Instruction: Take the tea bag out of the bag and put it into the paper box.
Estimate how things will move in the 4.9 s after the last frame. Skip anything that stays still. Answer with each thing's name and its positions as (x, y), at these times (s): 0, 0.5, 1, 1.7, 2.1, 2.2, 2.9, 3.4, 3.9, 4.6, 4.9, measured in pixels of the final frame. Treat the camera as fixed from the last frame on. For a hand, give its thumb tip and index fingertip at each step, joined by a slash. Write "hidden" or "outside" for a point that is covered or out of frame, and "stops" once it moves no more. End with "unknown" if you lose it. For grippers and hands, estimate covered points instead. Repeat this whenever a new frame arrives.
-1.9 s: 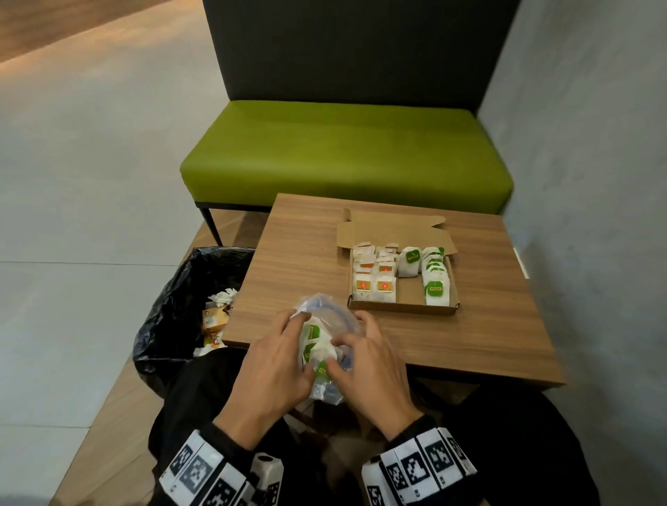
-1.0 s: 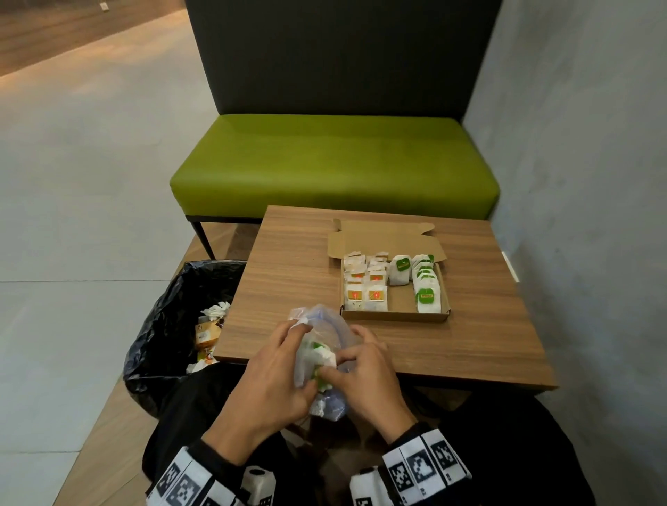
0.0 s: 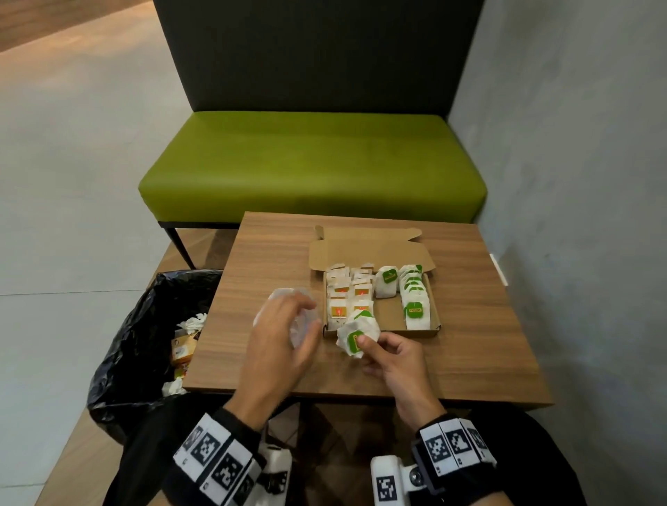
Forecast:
clear plastic bag: (292, 317) (281, 331) stops
white tea bag with green tag: (355, 337) (362, 343) (373, 336) (389, 288) (387, 289) (387, 290) (387, 289) hidden hidden hidden hidden
white tea bag with green tag: hidden hidden (356, 319) (354, 339) (358, 337) (358, 336) (381, 335) (394, 290) (389, 293) (387, 286) (387, 286)
white tea bag with green tag: hidden hidden hidden hidden hidden hidden (349, 325) (350, 334) (354, 333) (377, 325) (389, 298)
left hand: (319, 322)/(314, 305) (355, 333)/(362, 324) (352, 326)/(355, 324) (346, 333)/(351, 330) (351, 331)/(355, 330) (350, 330)/(356, 329) (349, 323)/(354, 323) (348, 329)/(350, 334) (354, 334)/(357, 334) (362, 349)/(364, 342) (366, 352)/(354, 320)
right hand: (359, 338)/(357, 339) (363, 344)/(363, 337) (378, 337)/(381, 330) (390, 282)/(392, 283) (390, 280)/(394, 278) (393, 277)/(398, 274) (389, 329)/(390, 321) (400, 289)/(403, 286) (394, 286)/(397, 281) (383, 317)/(381, 315) (391, 291)/(391, 291)

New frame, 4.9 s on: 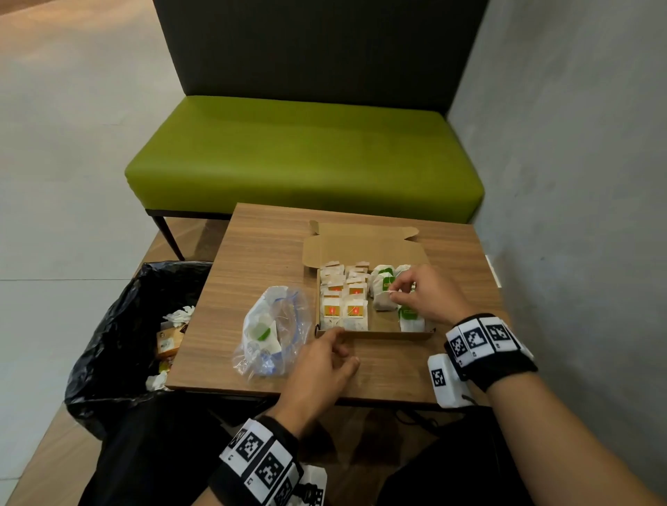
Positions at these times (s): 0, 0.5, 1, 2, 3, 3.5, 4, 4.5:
clear plastic bag: (272, 331) (272, 331) (283, 330) (286, 374) (299, 375) (290, 361) (285, 316) (281, 313)
white tea bag with green tag: (265, 335) (265, 335) (268, 349) (276, 379) (295, 377) (350, 326) (360, 312) (360, 330)
left hand: (359, 354)/(349, 321) (361, 356)/(359, 329) (273, 320)/(272, 304) (260, 400)/(269, 344) (285, 404)/(296, 346) (283, 381)/(274, 327) (296, 331)/(293, 307) (351, 325)/(354, 318)
right hand: (387, 292)/(387, 292) (391, 285)/(391, 278) (347, 304)/(346, 299) (297, 378)/(299, 346) (296, 381)/(302, 378) (352, 334)/(352, 325) (366, 317)/(364, 316) (366, 335)/(363, 337)

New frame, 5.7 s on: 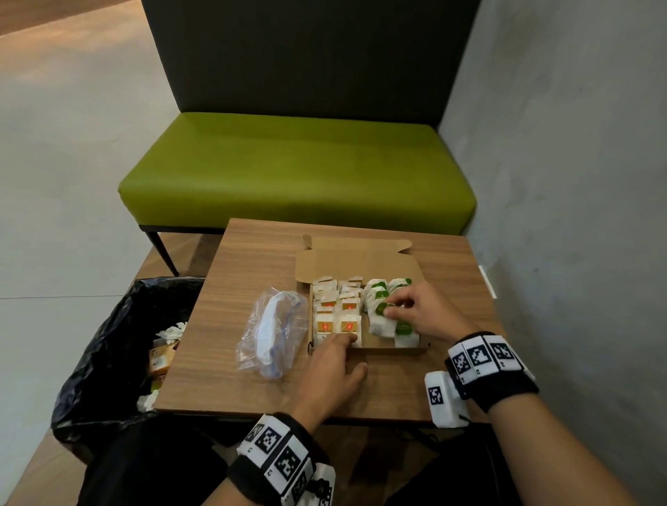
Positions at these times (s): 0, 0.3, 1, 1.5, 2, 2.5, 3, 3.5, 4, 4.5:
right hand: (382, 308)/(380, 303) (379, 307)/(377, 299) (367, 323)/(356, 310) (368, 324)/(361, 303) (368, 317)/(363, 293) (360, 321)/(356, 294) (361, 316)/(363, 293) (364, 329)/(365, 310) (374, 338)/(378, 354) (378, 335)/(383, 351)

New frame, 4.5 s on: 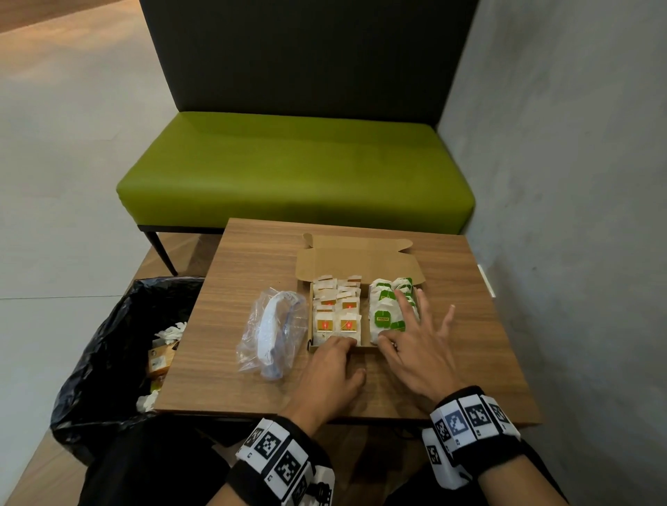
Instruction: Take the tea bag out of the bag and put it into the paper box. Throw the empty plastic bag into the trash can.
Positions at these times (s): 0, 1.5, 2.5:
left hand: (368, 362)/(359, 327) (238, 340)/(242, 325) (291, 358)/(282, 338)
right hand: (378, 334)/(382, 350) (300, 367)/(318, 296) (281, 361)/(272, 338)

